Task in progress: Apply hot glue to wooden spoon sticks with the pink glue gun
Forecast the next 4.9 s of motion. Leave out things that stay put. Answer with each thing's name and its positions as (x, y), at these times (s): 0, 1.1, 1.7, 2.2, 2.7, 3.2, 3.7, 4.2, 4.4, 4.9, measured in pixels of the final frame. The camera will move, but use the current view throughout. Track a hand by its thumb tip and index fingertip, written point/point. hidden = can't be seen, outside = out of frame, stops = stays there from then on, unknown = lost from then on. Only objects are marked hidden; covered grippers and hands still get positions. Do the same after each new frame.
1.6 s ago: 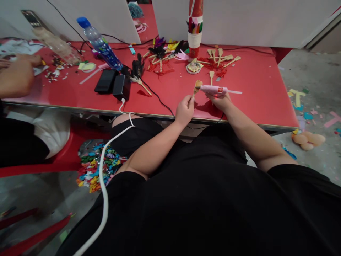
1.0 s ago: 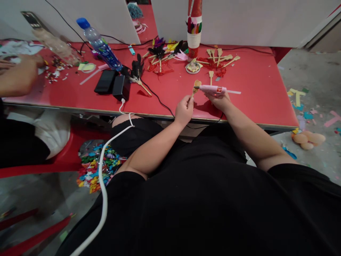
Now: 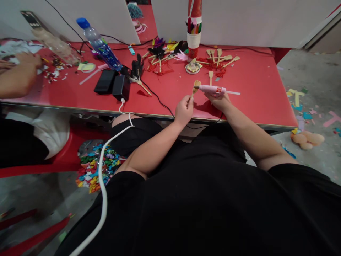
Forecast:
right hand: (200, 92)/(201, 90) (200, 92)/(201, 89) (200, 93)/(200, 91) (201, 93)/(202, 91) (202, 94)/(202, 93) (200, 96)/(201, 94) (201, 98)/(201, 95) (201, 98)/(201, 97) (199, 99)/(201, 99) (202, 98)/(200, 96)

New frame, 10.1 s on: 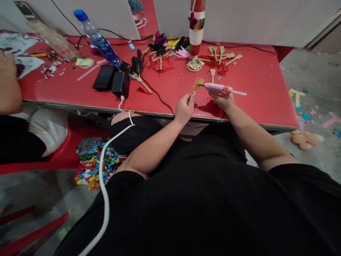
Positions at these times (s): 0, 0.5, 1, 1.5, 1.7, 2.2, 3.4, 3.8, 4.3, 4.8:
right hand: (206, 91)/(204, 87) (202, 95)/(202, 90) (202, 96)/(201, 92) (205, 92)/(204, 88) (204, 92)/(203, 91) (203, 93)/(205, 93) (206, 94)/(211, 98) (207, 91)/(209, 96) (205, 93)/(212, 98) (206, 92)/(212, 98)

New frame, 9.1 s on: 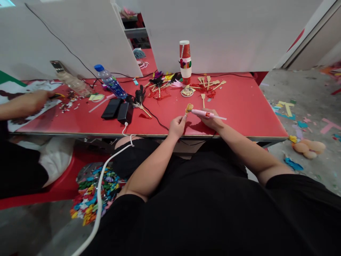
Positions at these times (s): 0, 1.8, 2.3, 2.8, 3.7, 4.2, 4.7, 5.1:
pink hot glue gun: hidden (207, 113) hidden hidden (208, 111) (211, 104) (210, 105) (209, 107)
wooden spoon stick: (187, 112) (189, 113) (188, 113) (189, 112) (189, 113) (189, 115) (190, 117) (192, 119)

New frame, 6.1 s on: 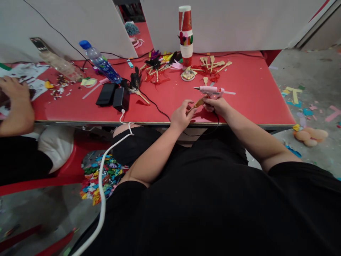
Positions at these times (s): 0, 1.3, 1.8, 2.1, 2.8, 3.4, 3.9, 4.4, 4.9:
left hand: (196, 108)/(194, 107) (194, 110)/(195, 103) (195, 111)/(196, 109) (195, 112)/(197, 104) (196, 113)/(196, 112) (189, 103)/(188, 105) (189, 108)/(194, 106) (190, 106)/(185, 105) (200, 118)/(203, 114)

